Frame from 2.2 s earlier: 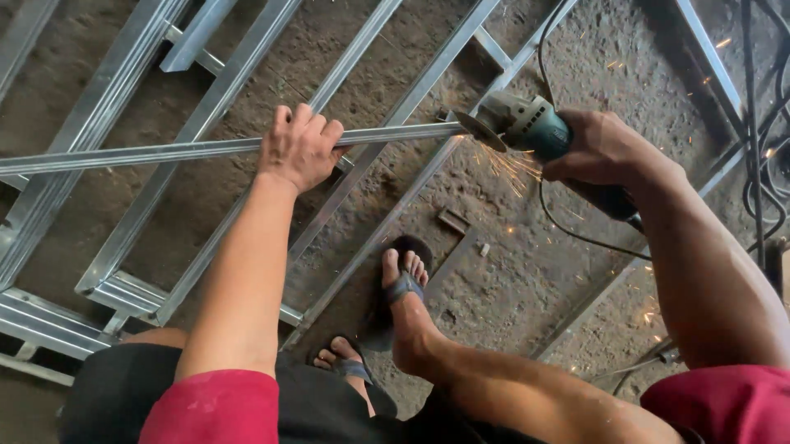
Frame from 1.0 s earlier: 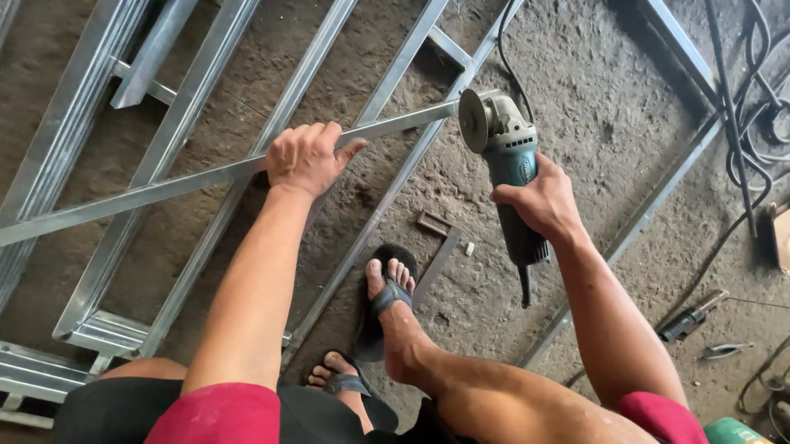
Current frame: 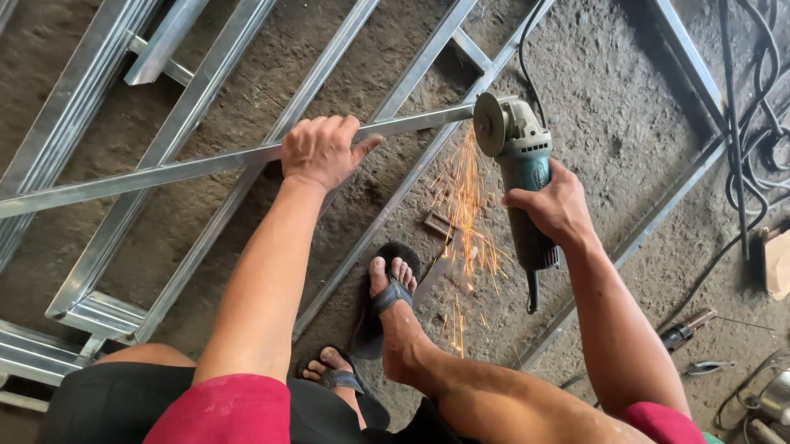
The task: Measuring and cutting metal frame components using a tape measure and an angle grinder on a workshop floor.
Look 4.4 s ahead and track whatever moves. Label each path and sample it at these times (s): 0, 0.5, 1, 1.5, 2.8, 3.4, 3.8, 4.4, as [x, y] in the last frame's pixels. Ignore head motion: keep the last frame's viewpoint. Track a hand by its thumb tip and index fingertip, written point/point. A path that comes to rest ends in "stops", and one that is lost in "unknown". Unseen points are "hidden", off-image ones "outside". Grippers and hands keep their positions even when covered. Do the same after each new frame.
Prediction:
teal angle grinder: [523, 176] [521, 171] [523, 166] [524, 160] [520, 160] [556, 176] [609, 211] [607, 244]
long square metal tube: [241, 159] [236, 163] [233, 164] [234, 167] [224, 165] [266, 149] [265, 144] [248, 162]
small metal tube offcut: hidden hidden hidden hidden hidden [502, 111] [496, 116] [487, 123]
left hand: [382, 143]/[345, 134] [381, 142]/[345, 135] [381, 140]/[346, 133] [384, 140]/[348, 133] [382, 138]/[348, 132] [390, 143]/[357, 106] [516, 116]/[513, 101] [497, 110]/[494, 102]
right hand: [496, 200]/[517, 184] [499, 194]/[517, 178] [497, 190]/[516, 175] [502, 187]/[521, 173] [492, 184]/[513, 173] [524, 181]/[544, 182] [597, 217]/[594, 213] [594, 236]/[598, 244]

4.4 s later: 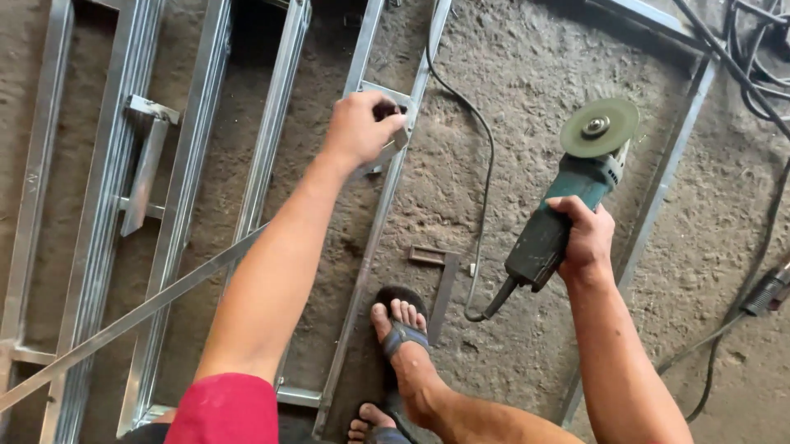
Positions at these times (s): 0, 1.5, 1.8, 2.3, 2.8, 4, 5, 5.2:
teal angle grinder: [570, 197] [454, 195] [449, 191] [454, 203] [449, 202] [463, 200] [484, 196] [485, 191]
long square metal tube: [200, 275] [188, 259] [183, 265] [185, 264] [184, 263] [185, 259] [191, 246] [196, 241]
small metal tube offcut: [400, 136] hidden hidden hidden hidden hidden [368, 152] [368, 152]
left hand: [400, 121]/[397, 114] [297, 199]/[268, 206] [301, 202]/[272, 205] [299, 203]/[269, 207] [301, 203]/[270, 205] [301, 204]/[269, 205] [295, 191]/[269, 207] [296, 192]/[269, 204]
right hand: [552, 196]/[563, 201] [431, 216]/[461, 180] [426, 213]/[461, 175] [434, 224]/[466, 185] [429, 221]/[459, 184] [439, 216]/[457, 196] [467, 213]/[474, 201] [477, 207]/[482, 195]

